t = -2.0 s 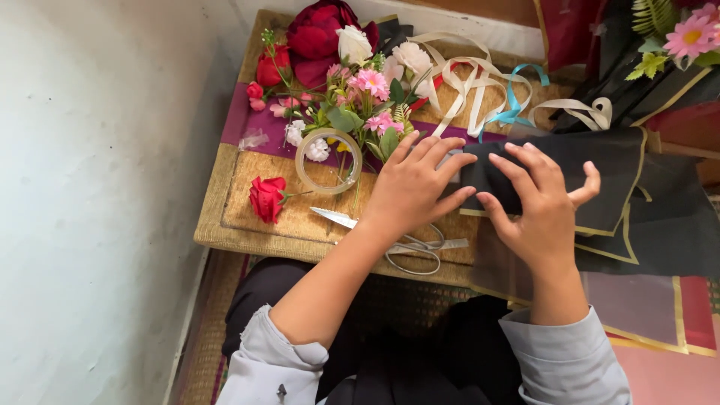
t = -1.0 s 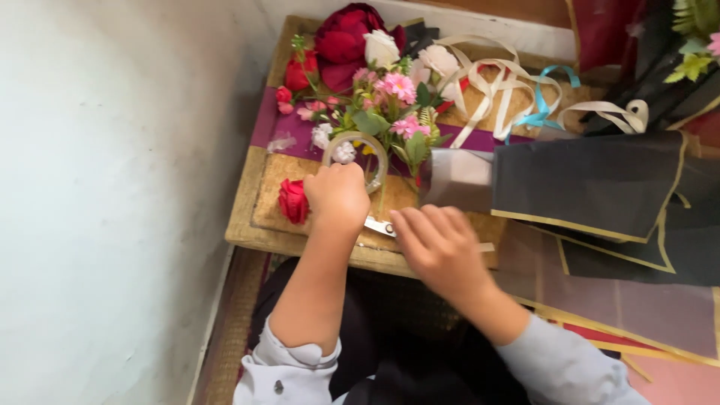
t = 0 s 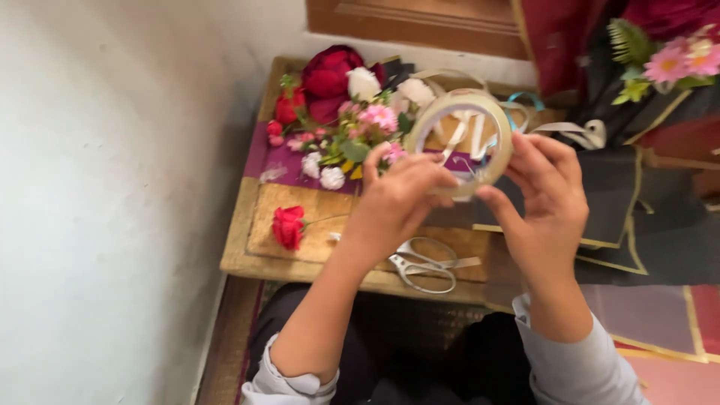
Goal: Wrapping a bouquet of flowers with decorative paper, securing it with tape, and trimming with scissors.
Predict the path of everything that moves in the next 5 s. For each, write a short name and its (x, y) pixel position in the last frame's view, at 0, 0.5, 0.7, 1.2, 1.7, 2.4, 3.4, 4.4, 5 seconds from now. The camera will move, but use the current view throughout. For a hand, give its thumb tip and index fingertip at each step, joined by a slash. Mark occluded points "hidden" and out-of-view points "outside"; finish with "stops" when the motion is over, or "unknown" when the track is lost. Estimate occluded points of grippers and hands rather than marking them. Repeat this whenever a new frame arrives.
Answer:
roll of clear tape: (459, 144) (498, 179) (489, 180) (496, 183) (470, 180) (518, 195) (473, 188) (467, 213) (477, 202)
left hand: (444, 202)/(453, 185) (467, 211)/(477, 206) (462, 208)/(480, 198) (438, 173)/(456, 145) (475, 228)/(468, 201) (473, 213)/(473, 185) (475, 222)/(476, 197) (480, 227)/(473, 202) (470, 210)/(473, 184)
right hand: (475, 187)/(518, 131) (503, 243)/(547, 171) (511, 218)/(541, 181) (508, 212)/(546, 193) (511, 220)/(546, 208) (551, 203)/(569, 191) (498, 221)/(533, 215) (485, 227)/(490, 221) (502, 212)/(524, 201)

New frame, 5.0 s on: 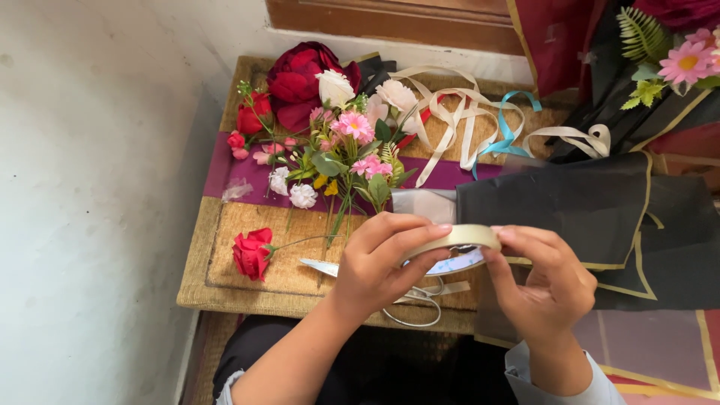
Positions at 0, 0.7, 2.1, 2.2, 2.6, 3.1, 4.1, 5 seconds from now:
roll of clear tape: (450, 249) (486, 223) (469, 210) (467, 211) (454, 236) (456, 239) (469, 250) (471, 249)
left hand: (445, 251)/(444, 226) (460, 270)/(454, 221) (428, 237)/(436, 188) (415, 229)/(433, 182) (414, 234)/(437, 216) (414, 243)/(436, 239) (448, 265)/(463, 270) (461, 268)/(463, 264)
right hand: (484, 246)/(507, 236) (516, 227)/(533, 220) (492, 229)/(526, 198) (492, 236)/(529, 206) (489, 255)/(510, 248) (497, 256)/(519, 253) (486, 267)/(496, 264) (477, 259)/(487, 256)

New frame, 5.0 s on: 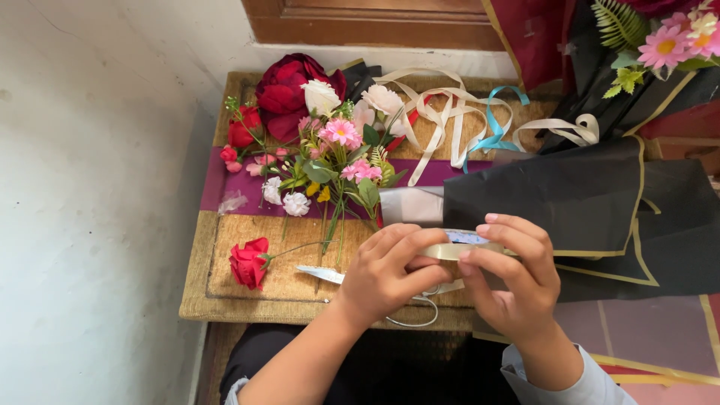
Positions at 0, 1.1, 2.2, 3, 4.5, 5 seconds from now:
roll of clear tape: (453, 245) (436, 245) (433, 238) (413, 222) (445, 239) (452, 228)
left hand: (445, 265)/(446, 260) (418, 253)/(443, 259) (435, 244)/(436, 214) (429, 224)/(425, 193) (425, 199)/(425, 227) (402, 184)/(416, 226)
right hand: (461, 255)/(469, 251) (451, 249)/(466, 241) (459, 241)/(455, 229) (425, 225)/(429, 210) (442, 229)/(451, 218) (452, 214)/(457, 197)

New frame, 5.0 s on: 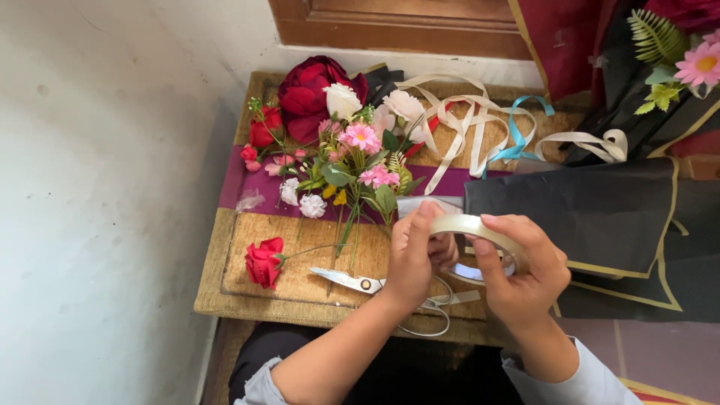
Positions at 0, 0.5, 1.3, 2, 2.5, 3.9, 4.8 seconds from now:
roll of clear tape: (475, 247) (471, 250) (476, 253) (467, 255) (467, 263) (465, 265) (458, 255)
left hand: (425, 199)/(437, 242) (463, 231)/(467, 222) (466, 233)/(477, 228) (468, 239)/(462, 220) (463, 236)/(449, 260) (458, 227)/(442, 271) (416, 208)/(415, 256)
right hand: (475, 234)/(481, 217) (466, 241)/(475, 228) (493, 247)/(520, 252) (481, 244)/(492, 247) (503, 255)/(497, 266) (481, 249)/(467, 244) (484, 273)/(477, 235)

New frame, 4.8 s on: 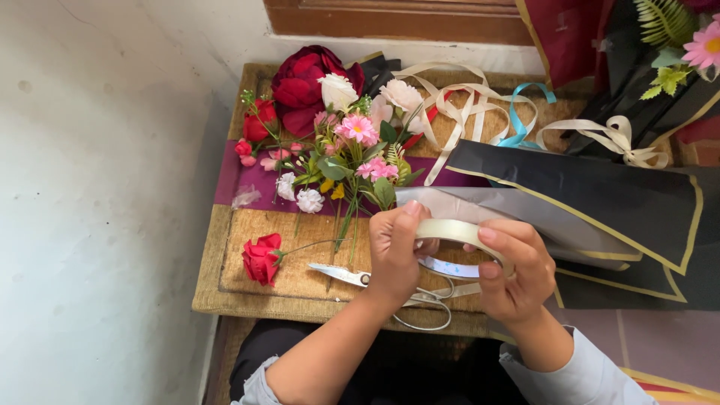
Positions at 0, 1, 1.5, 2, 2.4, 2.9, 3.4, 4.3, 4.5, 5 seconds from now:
roll of clear tape: (459, 249) (440, 236) (465, 229) (468, 254) (465, 253) (463, 253) (469, 252) (426, 220) (421, 209) (483, 203)
left hand: (415, 200)/(414, 250) (385, 188)/(390, 236) (406, 182)/(433, 188) (491, 263)/(489, 232) (492, 260)/(479, 236) (491, 261)/(477, 236) (487, 256)/(476, 232) (391, 192)/(402, 185) (369, 183)/(389, 174) (427, 195)/(440, 166)
right hand: (486, 267)/(479, 228) (478, 264)/(490, 236) (513, 248)/(523, 242) (489, 274)/(496, 237) (471, 283)/(476, 233) (466, 271)/(472, 238) (492, 267)/(493, 241) (472, 265)/(489, 247) (461, 248)/(484, 237) (538, 228)/(557, 228)

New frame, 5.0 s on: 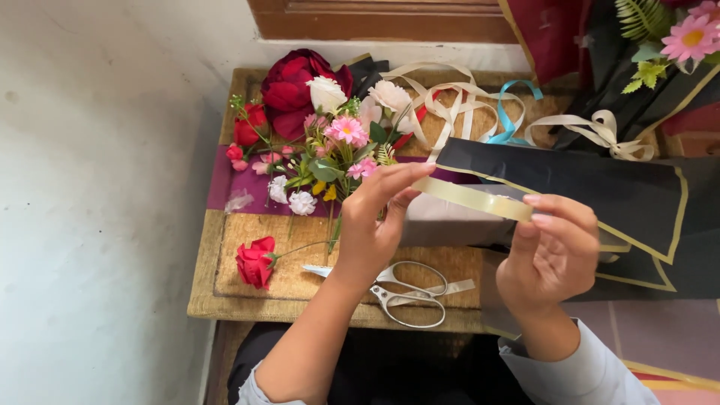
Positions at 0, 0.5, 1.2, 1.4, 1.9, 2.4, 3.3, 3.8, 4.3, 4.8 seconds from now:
roll of clear tape: (471, 199) (458, 195) (439, 199) (447, 213) (458, 231) (446, 210) (432, 204) (438, 211) (452, 224) (447, 231)
left hand: (417, 193)/(428, 164) (417, 199)/(446, 183) (405, 183)/(411, 155) (432, 180)/(446, 171) (432, 201)/(450, 205) (418, 186)/(412, 167) (409, 180)/(414, 157) (417, 181)/(416, 181) (413, 203)/(446, 202) (422, 196)/(434, 186)
right hand: (525, 222)/(543, 221) (507, 213)/(501, 201) (463, 221)/(474, 206) (468, 230)/(476, 213) (461, 249)/(486, 237) (459, 242)/(497, 232) (452, 228)/(476, 221) (457, 228)/(478, 226) (469, 236)/(485, 226) (457, 251)/(482, 237)

